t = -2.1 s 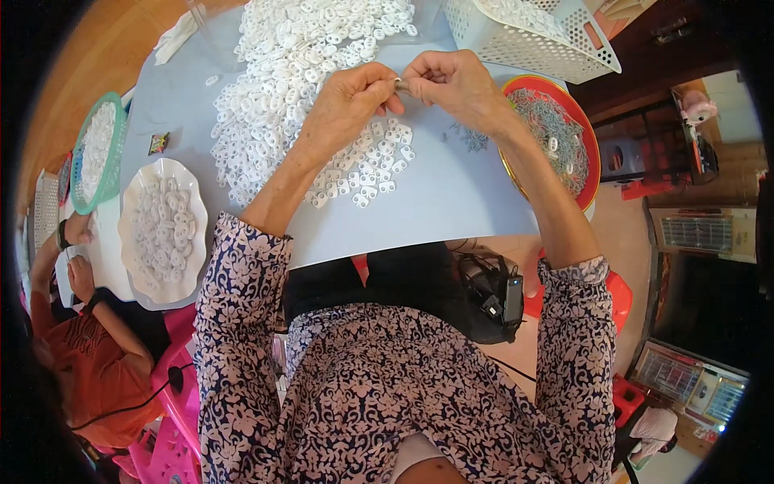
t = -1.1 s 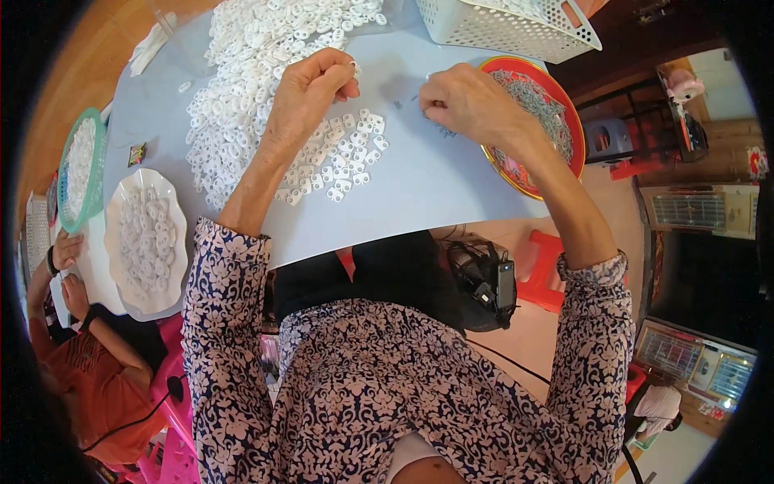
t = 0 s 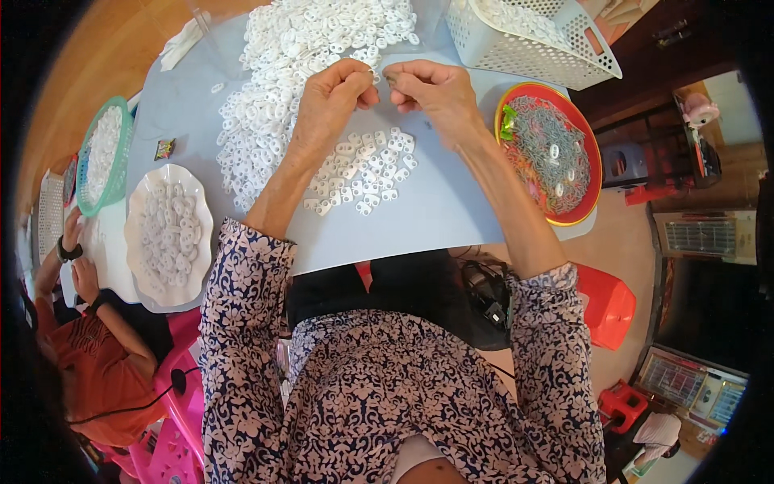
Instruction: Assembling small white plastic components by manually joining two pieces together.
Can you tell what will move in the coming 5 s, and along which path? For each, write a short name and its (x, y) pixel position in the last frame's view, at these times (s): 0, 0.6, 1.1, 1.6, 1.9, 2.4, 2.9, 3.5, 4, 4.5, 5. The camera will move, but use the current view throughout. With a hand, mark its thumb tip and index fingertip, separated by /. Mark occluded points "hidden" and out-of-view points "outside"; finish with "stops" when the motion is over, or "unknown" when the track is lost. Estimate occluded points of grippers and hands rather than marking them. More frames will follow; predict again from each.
small white plastic piece: (375, 76) (385, 89) (387, 86) (389, 88) (389, 85) (391, 84) (391, 83) (391, 78) (390, 81) (390, 78) hidden
left hand: (368, 77)/(377, 83) (376, 85)/(384, 97) (380, 84)/(388, 95) (382, 83)/(387, 96) (384, 86)/(388, 97) (382, 81)/(390, 92) (392, 89)/(399, 92) (389, 87)/(397, 88) (389, 85)/(396, 88) (374, 74)/(384, 79) (350, 82)/(354, 77)

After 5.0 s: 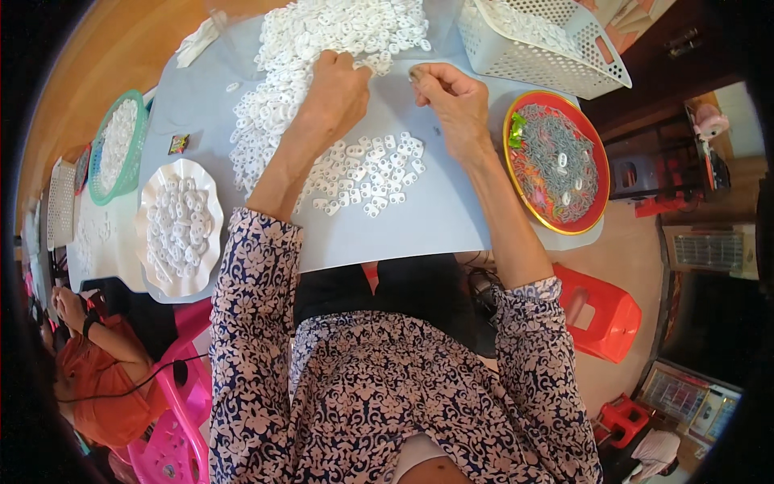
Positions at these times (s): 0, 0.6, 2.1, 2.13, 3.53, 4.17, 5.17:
white plastic piece with holes: hidden (390, 102) (397, 80) (398, 79) (397, 84) stops
left hand: (361, 86)/(364, 82) (383, 110)/(379, 106) (382, 76)/(390, 89) (382, 77)/(390, 90) (386, 78)/(389, 94) (388, 80)/(392, 97) (388, 79)/(388, 101)
right hand: (414, 76)/(410, 76) (417, 73)/(412, 72) (402, 91)/(398, 70) (401, 91)/(398, 70) (393, 100)/(398, 75) (398, 99)/(401, 77) (415, 78)/(401, 78)

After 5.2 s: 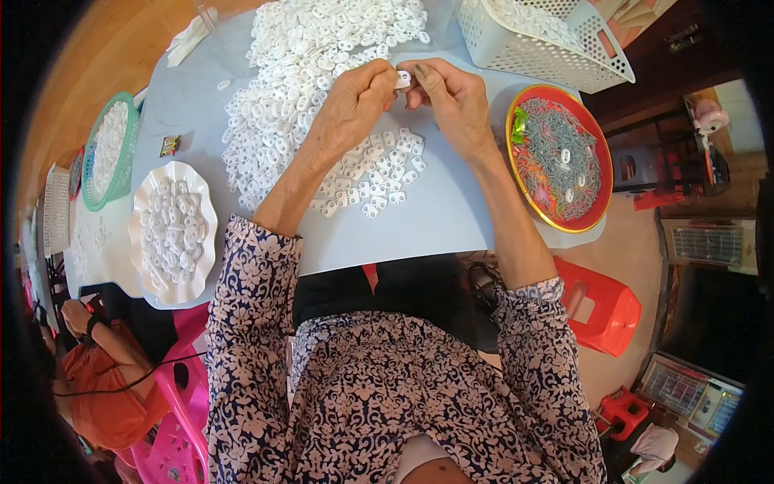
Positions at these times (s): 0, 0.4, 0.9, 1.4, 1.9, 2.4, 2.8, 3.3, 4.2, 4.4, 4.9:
small white plastic piece: hidden hidden hidden hidden hidden hidden (429, 107) (429, 107) (429, 107) (429, 107) (411, 93)
left hand: (388, 73)/(387, 96) (391, 75)/(393, 92) (386, 70)/(393, 88) (394, 71)/(396, 92) (391, 64)/(395, 86) (354, 47)/(364, 73) (339, 39)/(352, 69) (379, 59)/(379, 87) (388, 62)/(379, 92) (388, 63)/(379, 92) (416, 97)/(411, 88)
right hand: (416, 72)/(401, 72) (415, 72)/(407, 70) (396, 90)/(398, 72) (403, 88)/(406, 71) (406, 80)/(397, 72) (426, 41)/(424, 33) (471, 38)/(474, 36) (458, 95)/(455, 89) (447, 117)/(445, 113) (448, 114)/(449, 109) (452, 104)/(447, 96)

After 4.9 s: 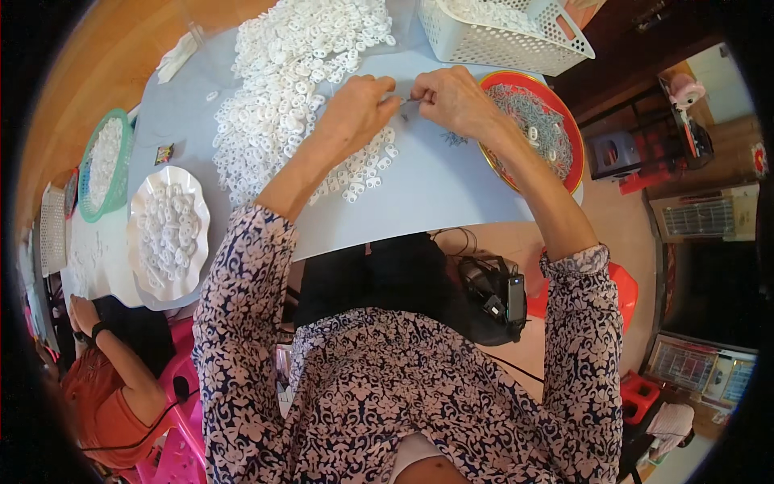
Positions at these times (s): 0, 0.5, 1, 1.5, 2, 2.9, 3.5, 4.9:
small white plastic piece: (388, 96) (382, 91) (375, 86) (379, 97) (352, 102) (345, 100) (340, 99) (347, 101)
left hand: (394, 100)/(389, 93) (392, 106)/(390, 100) (370, 94)/(368, 91) (364, 110)/(360, 104) (348, 110)/(353, 111) (339, 107)/(345, 115) (337, 104)/(344, 111) (345, 105)/(350, 113)
right hand: (427, 103)/(422, 97) (416, 129)/(414, 120) (409, 127)/(414, 128) (384, 103)/(378, 94) (362, 111)/(358, 107) (353, 101)/(350, 100) (355, 88)/(348, 83) (357, 95)/(354, 99)

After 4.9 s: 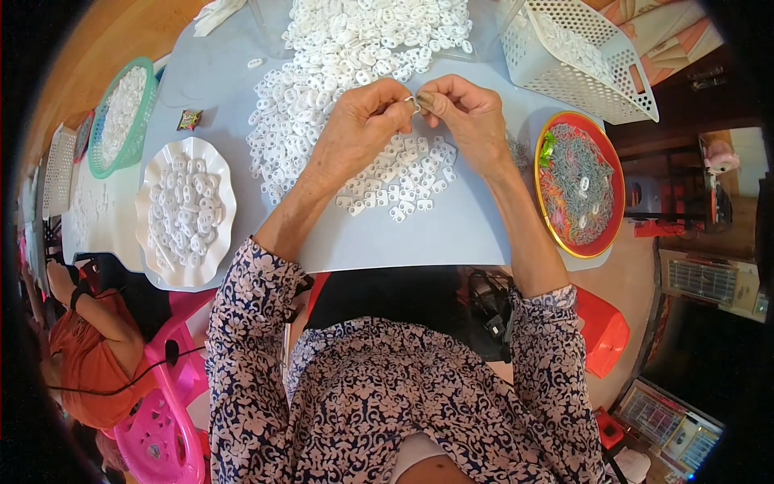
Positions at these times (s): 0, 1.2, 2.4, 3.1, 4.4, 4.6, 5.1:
white plastic piece with holes: hidden hidden (400, 76) (415, 90) (421, 103) (424, 100) (425, 92)
left hand: (408, 106)/(410, 116) (416, 100)/(420, 106) (389, 75)/(398, 81) (401, 88)/(408, 93) (411, 89)/(411, 117) (411, 88)/(409, 119) (413, 83)/(411, 109)
right hand: (423, 96)/(418, 99) (428, 88)/(422, 94) (424, 90)/(413, 81) (425, 103)/(419, 81) (412, 118)/(423, 96) (414, 115)/(428, 94) (419, 108)/(425, 85)

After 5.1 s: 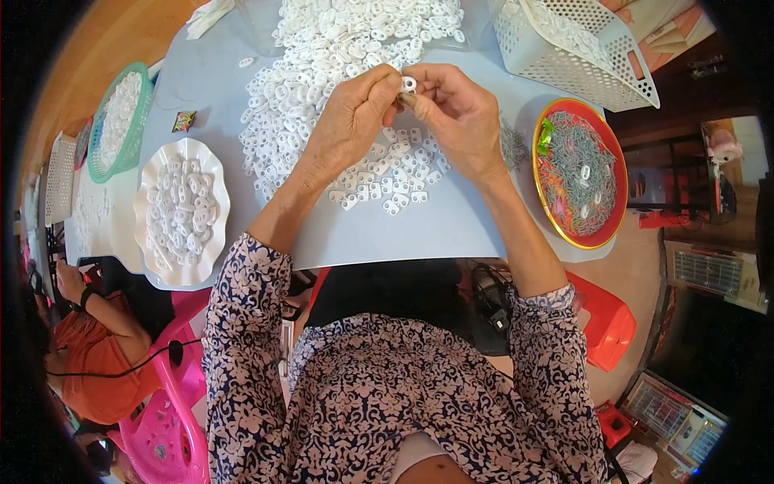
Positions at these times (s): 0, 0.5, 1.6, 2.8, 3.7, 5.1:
white plastic piece with holes: (409, 85) (409, 77) (415, 101) (417, 96) hidden hidden
left hand: (396, 76)/(396, 103) (395, 77)/(399, 99) (402, 91)/(396, 120) (404, 95)/(398, 117) (341, 49)/(360, 66) (394, 86)/(398, 94)
right hand: (403, 101)/(408, 78) (413, 91)/(417, 67) (404, 112)/(415, 96) (423, 89)/(414, 87) (395, 120)/(395, 109) (409, 81)/(407, 82)

